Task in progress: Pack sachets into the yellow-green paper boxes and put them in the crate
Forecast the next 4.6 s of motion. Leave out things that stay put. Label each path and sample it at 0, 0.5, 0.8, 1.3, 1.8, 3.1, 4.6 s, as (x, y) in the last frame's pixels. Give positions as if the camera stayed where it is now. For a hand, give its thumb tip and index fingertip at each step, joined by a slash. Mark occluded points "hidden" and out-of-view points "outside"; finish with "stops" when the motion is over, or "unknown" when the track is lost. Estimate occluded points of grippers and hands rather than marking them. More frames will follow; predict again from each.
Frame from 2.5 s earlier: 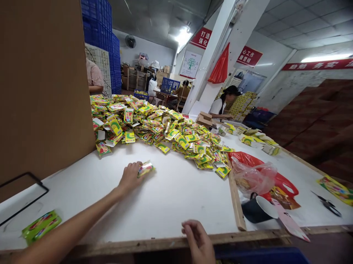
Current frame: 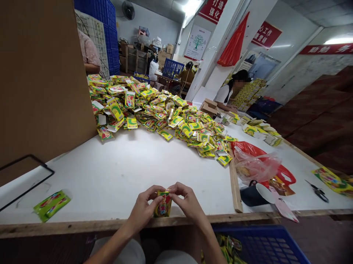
yellow-green paper box: (163, 204) (232, 236) hidden hidden hidden hidden hidden
yellow-green paper box: hidden hidden (206, 152) (159, 181) (162, 200) (159, 202) hidden
yellow-green paper box: hidden hidden hidden (185, 145) (185, 145) (185, 145) (159, 193)
left hand: (162, 196)/(165, 191) (162, 194)/(162, 188) (162, 192)/(161, 191) (160, 193)/(156, 179) (160, 195)/(160, 187) (160, 191)/(160, 189) (153, 191)/(150, 179)
right hand: (169, 189)/(168, 194) (220, 200)/(216, 202) (202, 155)/(204, 153) (169, 185)/(164, 175) (172, 198)/(169, 191) (167, 186)/(163, 188) (163, 189)/(161, 179)

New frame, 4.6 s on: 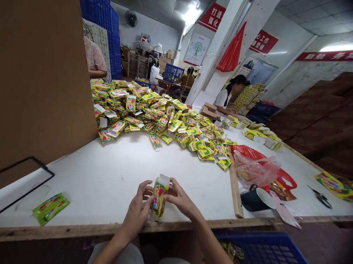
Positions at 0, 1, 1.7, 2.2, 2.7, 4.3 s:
yellow-green paper box: (160, 197) (159, 212) (159, 213) hidden hidden hidden
yellow-green paper box: (156, 142) (156, 142) (156, 142) (156, 142) (155, 141) (162, 213)
left hand: (153, 195)/(150, 183) (154, 196)/(155, 192) (158, 193)/(158, 193) (156, 194)/(157, 192) (154, 194)/(155, 194) (159, 198)/(160, 196)
right hand: (163, 193)/(162, 183) (166, 191)/(163, 188) (164, 191)/(161, 193) (209, 207)/(206, 209) (149, 147)/(153, 147) (165, 196)/(160, 195)

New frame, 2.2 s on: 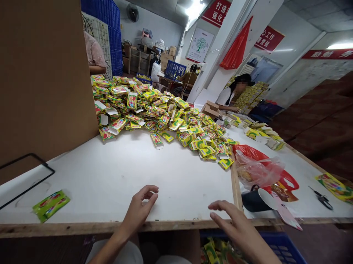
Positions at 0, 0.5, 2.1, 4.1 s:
yellow-green paper box: (157, 140) (155, 139) (163, 215) hidden
left hand: (157, 194)/(157, 192) (155, 194)/(155, 194) (160, 199)/(161, 197) (169, 198)/(163, 185)
right hand: (210, 209)/(207, 210) (149, 146)/(153, 146) (166, 197)/(160, 194) (184, 183)/(180, 174)

